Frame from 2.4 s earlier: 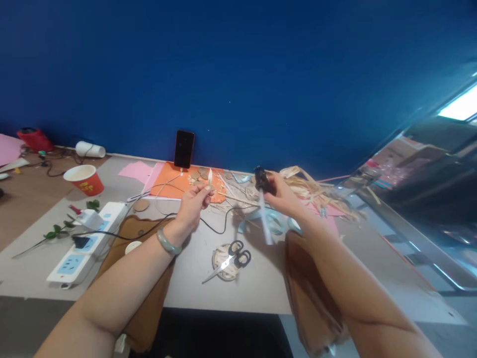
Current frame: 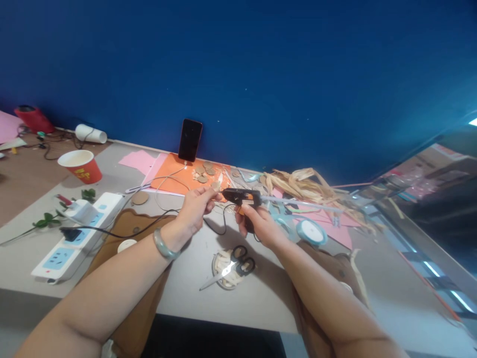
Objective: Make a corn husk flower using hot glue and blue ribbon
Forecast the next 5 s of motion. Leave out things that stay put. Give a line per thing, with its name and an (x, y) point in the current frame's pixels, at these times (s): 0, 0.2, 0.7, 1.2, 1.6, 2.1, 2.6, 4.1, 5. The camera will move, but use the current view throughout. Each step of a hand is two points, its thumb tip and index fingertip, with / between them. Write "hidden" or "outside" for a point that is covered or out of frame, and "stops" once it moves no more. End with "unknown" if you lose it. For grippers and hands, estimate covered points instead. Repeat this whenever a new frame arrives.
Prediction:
left hand: (219, 188)/(217, 196) (220, 188)/(217, 196) (221, 189)/(218, 196) (221, 187)/(218, 195) (221, 188)/(218, 194) (222, 189)/(219, 195) (224, 191)/(223, 196) (228, 195)/(225, 195) (228, 194)/(224, 198)

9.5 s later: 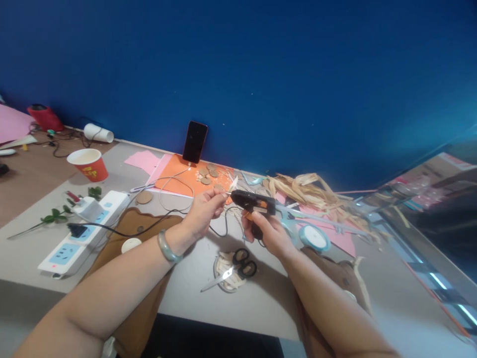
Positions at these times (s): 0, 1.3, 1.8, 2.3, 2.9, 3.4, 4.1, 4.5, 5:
black hot glue gun: (253, 203) (257, 202) (256, 204) (257, 204) (251, 207) (251, 207) (253, 210) (277, 204) (301, 186)
right hand: (253, 209)/(244, 217) (253, 209)/(244, 215) (252, 211)/(244, 216) (253, 214)/(247, 223) (249, 215)/(249, 229) (249, 215)/(249, 229) (250, 216)/(251, 224) (261, 212)/(265, 205) (277, 200)/(286, 184)

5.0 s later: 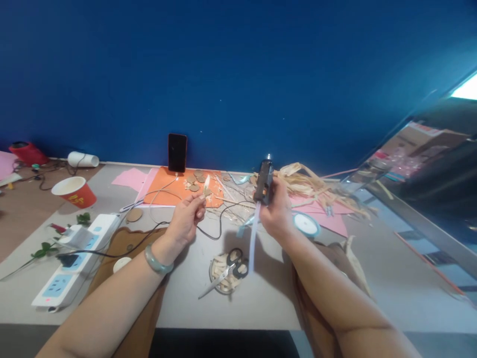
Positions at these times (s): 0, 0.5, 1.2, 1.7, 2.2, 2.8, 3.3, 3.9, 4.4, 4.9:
black hot glue gun: (265, 182) (249, 196) (246, 205) (242, 206) (247, 200) stops
corn husk flower on a stem: (206, 185) (199, 182) (195, 176) (172, 165) (191, 175) (198, 181) (215, 193) (222, 200) stops
left hand: (207, 196)/(202, 200) (202, 193)/(197, 196) (198, 191)/(193, 189) (177, 176)/(171, 179) (193, 187)/(187, 187) (201, 194)/(196, 192) (215, 203)/(213, 204) (222, 209)/(221, 210) (220, 209)/(218, 210) (221, 208)/(217, 209)
right hand: (257, 197)/(262, 180) (254, 204)/(252, 194) (247, 212)/(249, 201) (246, 212)/(248, 199) (237, 222)/(236, 210) (219, 252)/(221, 254) (232, 201)/(233, 204) (228, 217)/(224, 212) (226, 220)/(218, 210) (225, 216)/(217, 213)

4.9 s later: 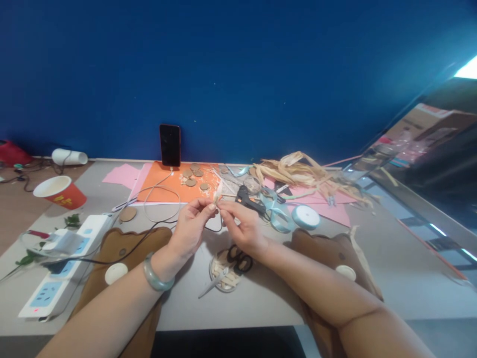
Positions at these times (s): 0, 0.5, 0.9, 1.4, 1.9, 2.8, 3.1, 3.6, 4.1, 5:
corn husk flower on a stem: (218, 194) (223, 198) (225, 197) (225, 200) (226, 199) (226, 196) (226, 197) (225, 197) (223, 197) (219, 195)
small corn husk petal: (220, 195) (226, 195) (228, 194) (231, 197) (232, 196) (232, 194) (232, 194) (230, 194) (229, 197) (226, 194)
right hand: (223, 213)/(215, 210) (223, 206)/(225, 207) (225, 205)/(229, 206) (226, 202)/(232, 205) (226, 202)/(233, 206) (227, 202)/(233, 206) (226, 202)/(233, 206) (225, 202)/(231, 206) (224, 203)/(228, 206) (223, 205)/(224, 205)

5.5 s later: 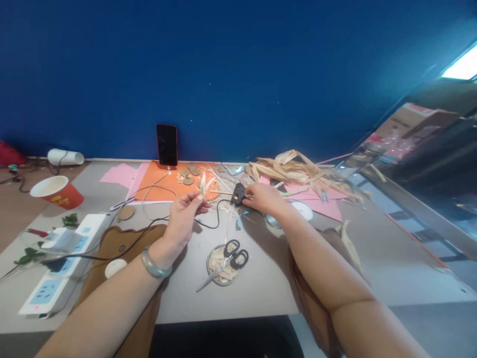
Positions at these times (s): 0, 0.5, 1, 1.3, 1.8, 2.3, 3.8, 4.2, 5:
black hot glue gun: (238, 194) (239, 186) (235, 181) (225, 191) stops
small corn husk petal: (209, 184) (203, 180) (201, 177) (205, 179) stops
left hand: (205, 194)/(202, 196) (200, 191)/(198, 194) (196, 189)/(195, 190) (199, 190)/(199, 192) stops
right hand: (247, 198)/(249, 196) (249, 196)/(246, 185) (235, 192)/(236, 207) (227, 200)/(232, 218) stops

